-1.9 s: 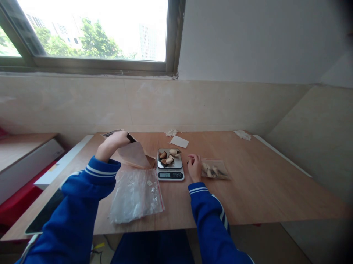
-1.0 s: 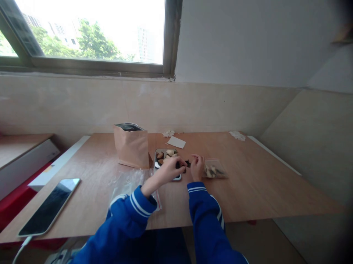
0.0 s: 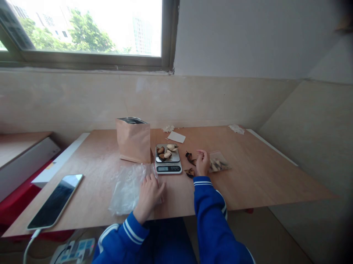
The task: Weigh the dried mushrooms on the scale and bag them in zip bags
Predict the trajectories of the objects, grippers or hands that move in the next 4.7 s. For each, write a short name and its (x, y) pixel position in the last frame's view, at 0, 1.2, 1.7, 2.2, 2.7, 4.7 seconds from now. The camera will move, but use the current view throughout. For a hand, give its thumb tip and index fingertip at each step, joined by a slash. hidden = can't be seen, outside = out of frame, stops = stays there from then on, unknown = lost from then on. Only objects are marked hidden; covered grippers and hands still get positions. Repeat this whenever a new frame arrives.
clear zip bag with red seal: hidden (147, 165) (155, 167) (153, 170) (151, 168) (150, 166)
pale dried mushroom piece: (168, 155) (166, 155) (173, 151) (155, 169) (152, 168) hidden
cream dried mushroom piece: (172, 147) (172, 147) (172, 147) (172, 147) (172, 147) (151, 163)
left hand: (160, 182)/(157, 182) (140, 162)/(142, 171) (148, 167)/(151, 174) (146, 168)/(149, 176) (144, 170)/(147, 178) (142, 167)/(147, 176)
right hand: (202, 153)/(198, 152) (170, 158)/(165, 153) (169, 151)/(171, 149) (165, 154)/(162, 151) (160, 161)/(161, 158) (161, 144)/(160, 143)

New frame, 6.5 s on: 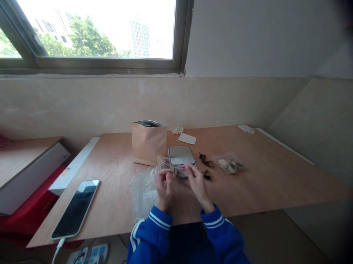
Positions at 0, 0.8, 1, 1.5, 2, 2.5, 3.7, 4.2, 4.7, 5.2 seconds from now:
clear zip bag with red seal: (174, 171) (184, 173) (181, 175) (179, 177) (180, 178) stops
right hand: (186, 166)/(180, 167) (201, 156)/(194, 158) (192, 161)/(186, 162) (194, 166)/(190, 167) (197, 167)/(192, 166) (199, 168)/(194, 168) (194, 169)/(193, 168) (195, 169)/(194, 168) (192, 169)/(190, 169) (189, 170)/(188, 169)

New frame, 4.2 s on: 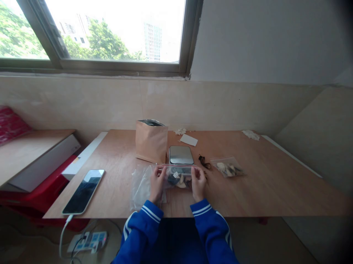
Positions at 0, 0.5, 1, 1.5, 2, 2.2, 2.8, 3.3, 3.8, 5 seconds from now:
left hand: (166, 167)/(167, 168) (167, 168)/(169, 169) (168, 169)/(169, 168) (168, 170)/(169, 170) (169, 171)/(169, 170) (169, 171)/(170, 171) (169, 172)/(170, 171) (169, 172)/(170, 170) (172, 172)/(173, 172) (173, 175)/(172, 176)
right hand: (193, 168)/(192, 168) (190, 168)/(188, 168) (187, 169)/(186, 168) (186, 169)/(185, 168) (182, 170)/(181, 169) (183, 169)/(181, 169) (182, 170)/(181, 169) (182, 171)/(182, 171) (180, 172)/(179, 173) (176, 173)/(176, 176)

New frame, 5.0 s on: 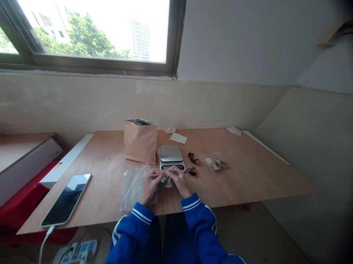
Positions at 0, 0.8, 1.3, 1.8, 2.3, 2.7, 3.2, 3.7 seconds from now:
clear zip bag with red seal: (165, 180) (224, 164) (224, 170) (216, 159) stops
dark curled dried mushroom piece: (191, 155) (191, 155) (191, 155) (191, 155) (186, 150) (182, 150) (178, 150) (178, 150)
dark brown dried mushroom piece: (192, 172) (192, 172) (192, 172) (193, 171) (188, 156) (172, 150) (168, 154) (168, 154)
small dark dried mushroom piece: (196, 162) (196, 162) (196, 162) (196, 162) (196, 162) (196, 162) (190, 155) (180, 152)
left hand: (164, 173)/(163, 175) (155, 167)/(162, 175) (157, 167)/(163, 177) (157, 169)/(163, 179) stops
right hand: (167, 171)/(167, 174) (229, 150)/(226, 159) (211, 166)/(211, 158) (188, 171)/(189, 161) (184, 156)/(183, 154) (169, 150)/(169, 149) (190, 155)/(187, 151) (178, 153)/(178, 149)

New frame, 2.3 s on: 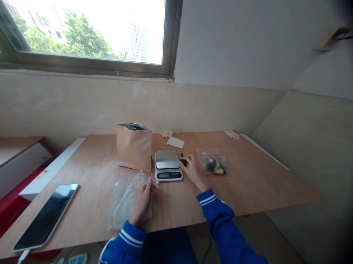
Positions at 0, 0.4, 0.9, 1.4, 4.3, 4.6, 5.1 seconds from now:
brown kraft paper pouch: (135, 147) (135, 147) (135, 147) (135, 147) hidden (128, 154) (127, 150)
dark curled dried mushroom piece: (183, 156) (179, 156) (174, 156) stops
dark brown dried mushroom piece: (184, 163) (168, 156) (164, 160) (164, 160) (164, 160) (164, 160) hidden
small dark dried mushroom piece: (194, 169) (194, 169) (187, 160) (177, 158) (170, 161) (170, 161) hidden
handful of dried mushroom pieces: hidden hidden hidden hidden hidden (129, 134) (164, 160)
right hand: (180, 162)/(180, 160) (165, 156)/(165, 154) (187, 161)/(183, 156) (174, 160)/(174, 155) (193, 160)/(190, 158) stops

